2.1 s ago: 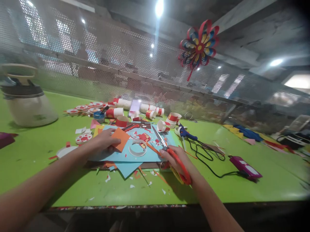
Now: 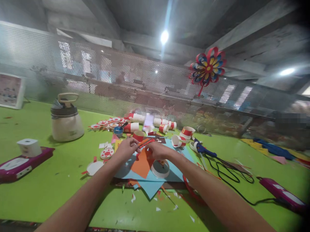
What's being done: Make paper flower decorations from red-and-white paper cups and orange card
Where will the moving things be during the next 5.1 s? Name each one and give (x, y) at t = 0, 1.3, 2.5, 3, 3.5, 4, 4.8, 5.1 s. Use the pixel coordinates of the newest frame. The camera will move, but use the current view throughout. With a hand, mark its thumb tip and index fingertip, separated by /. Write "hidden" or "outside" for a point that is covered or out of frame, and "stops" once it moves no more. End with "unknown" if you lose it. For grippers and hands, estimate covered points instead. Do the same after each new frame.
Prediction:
red-handled scissors: (190, 186) (190, 186) (190, 186) (190, 186) (190, 186) (190, 186) (190, 186) (188, 173)
narrow orange card strip: (144, 142) (169, 144) (173, 153) (173, 152) (168, 146) (159, 148) (156, 142) (154, 142)
left hand: (140, 146)/(138, 145) (160, 149)/(161, 148) (166, 150)/(169, 153) (167, 152)/(165, 154) (155, 142)/(158, 152) (163, 146)/(168, 155) (161, 145)/(160, 150) (159, 146)/(156, 147)
right hand: (146, 155)/(146, 150) (170, 147)/(167, 144) (179, 157)/(178, 155) (181, 151)/(180, 149) (180, 150)/(180, 150) (179, 155)/(177, 154) (178, 155)/(175, 155) (190, 171)/(190, 171)

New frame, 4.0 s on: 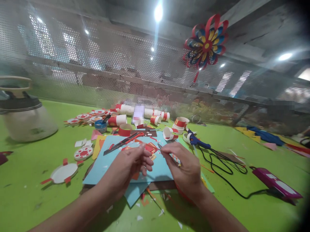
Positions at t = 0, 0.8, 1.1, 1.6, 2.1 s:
red-handled scissors: (175, 161) (175, 161) (178, 171) (178, 169) (179, 162)
narrow orange card strip: (138, 148) (135, 140) (133, 139) (132, 136) (122, 126)
left hand: (145, 144)/(152, 156) (142, 143)/(142, 149) (141, 144)/(138, 145) (138, 143)/(135, 142) (130, 132)/(125, 131)
right hand: (166, 154)/(162, 153) (164, 155)/(159, 155) (180, 169)/(180, 168) (187, 181)/(179, 161) (175, 173)/(172, 155)

